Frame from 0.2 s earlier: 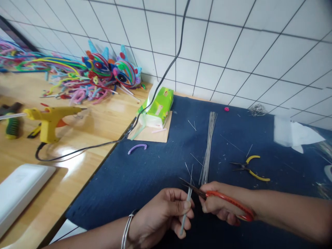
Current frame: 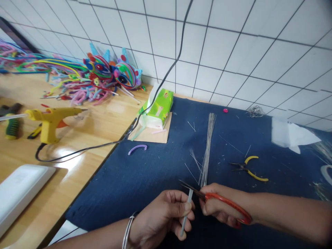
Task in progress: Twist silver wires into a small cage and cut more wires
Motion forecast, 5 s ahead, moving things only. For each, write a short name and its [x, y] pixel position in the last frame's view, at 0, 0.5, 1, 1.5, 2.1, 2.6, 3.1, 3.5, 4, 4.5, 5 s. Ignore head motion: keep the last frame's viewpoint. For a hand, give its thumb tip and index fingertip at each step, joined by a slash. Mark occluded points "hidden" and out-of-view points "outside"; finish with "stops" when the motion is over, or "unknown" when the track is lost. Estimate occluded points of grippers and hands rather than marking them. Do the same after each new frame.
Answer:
red-handled scissors: [214, 199] [255, 218] outside stops
short white tube with silver wires: [186, 212] [179, 210] [188, 157] [176, 142] [172, 140] [169, 137] [170, 138] [170, 137] [170, 140] [170, 139] [180, 144]
bunch of short cut silver wires: hidden hidden hidden hidden [206, 142] [189, 142] [192, 158] [191, 161] [186, 169] [186, 164] [187, 160]
left hand: [194, 205]/[193, 209] [185, 206]/[186, 206] [193, 157]/[193, 151] [180, 143]/[180, 138] [175, 138]/[177, 135] [173, 137]/[175, 133] [173, 138]/[175, 134] [173, 138]/[175, 135] [173, 139]/[176, 137] [172, 140]/[176, 136] [183, 149]/[185, 147]
right hand: [210, 215]/[205, 209] [249, 215]/[241, 202] [291, 201]/[282, 198] [249, 152]/[252, 155] [208, 146]/[209, 146] [190, 146]/[195, 147] [197, 161]/[199, 161] [197, 167]/[197, 167] [190, 175]/[194, 174] [191, 171]/[192, 173] [191, 165]/[188, 162]

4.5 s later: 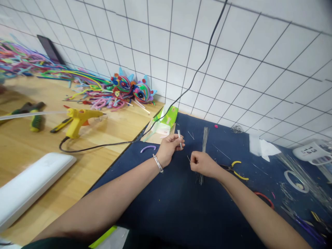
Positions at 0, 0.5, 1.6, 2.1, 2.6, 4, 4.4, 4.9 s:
short white tube with silver wires: [180, 139] [186, 143] [196, 156] stops
bunch of short cut silver wires: [189, 160] [191, 156] [197, 158] stops
left hand: [182, 139]/[183, 138] [189, 146]/[190, 146] [195, 158]/[197, 159] [196, 153]/[196, 155] [195, 157]/[194, 158] [196, 158]/[194, 162] stops
right hand: [193, 165]/[193, 166] [193, 159]/[191, 157] [197, 160]/[198, 163] [197, 158]/[197, 161] [196, 160]/[197, 163] stops

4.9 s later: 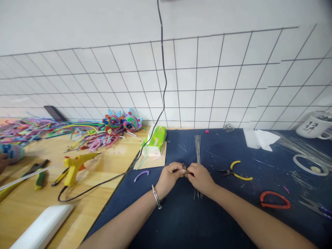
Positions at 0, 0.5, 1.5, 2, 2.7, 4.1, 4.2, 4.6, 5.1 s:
short white tube with silver wires: [185, 169] [184, 169] [184, 168] [183, 168] [179, 165] [186, 172] stops
bunch of short cut silver wires: [186, 172] [186, 171] [186, 172] [185, 172] [186, 169] [173, 152] stops
left hand: [186, 171]/[184, 176] [186, 171]/[184, 176] [185, 170]/[183, 175] [185, 169]/[183, 174] [181, 165]/[180, 171] [187, 176]/[189, 178] stops
right hand: [188, 173]/[189, 177] [188, 173]/[189, 177] [188, 173]/[189, 178] [189, 173]/[190, 177] [189, 169]/[188, 172] [175, 156]/[178, 156] [175, 156]/[178, 156] [174, 153]/[177, 154] [171, 151]/[175, 152]

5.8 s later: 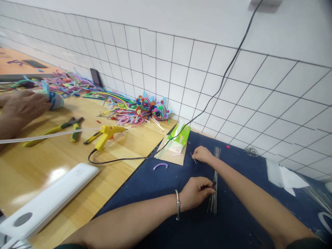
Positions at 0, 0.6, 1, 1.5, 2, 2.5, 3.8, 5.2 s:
right hand: [194, 158]/[195, 158] [196, 152]/[190, 151] [197, 153]/[191, 152] [197, 153]/[190, 152] [199, 166]/[192, 150] [198, 167]/[191, 151] stops

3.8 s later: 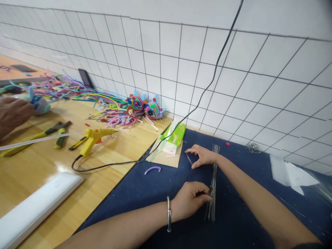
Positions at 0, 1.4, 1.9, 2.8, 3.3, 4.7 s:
right hand: [195, 168]/[186, 152] [194, 168]/[186, 153] [195, 168]/[186, 153] [193, 159]/[187, 152] [191, 156]/[186, 152] [195, 168]/[186, 153]

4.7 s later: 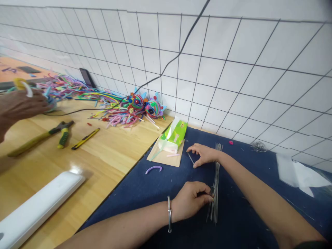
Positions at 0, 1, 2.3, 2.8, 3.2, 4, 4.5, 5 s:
short white tube with silver wires: [212, 192] [211, 192] [213, 197] [219, 218] [218, 221] [223, 208] [227, 214] [225, 214]
left hand: [213, 198]/[214, 200] [212, 198]/[214, 200] [215, 199]/[213, 205] [223, 218]/[221, 222] [223, 218]/[221, 223] [220, 213]/[219, 214] [224, 221]/[224, 221] [223, 225]/[221, 223]
right hand: [196, 168]/[187, 152] [196, 167]/[187, 152] [223, 192]/[215, 188] [226, 212]/[219, 210] [225, 211]/[224, 213] [235, 201]/[231, 203] [238, 204]/[234, 207] [233, 212]/[229, 213]

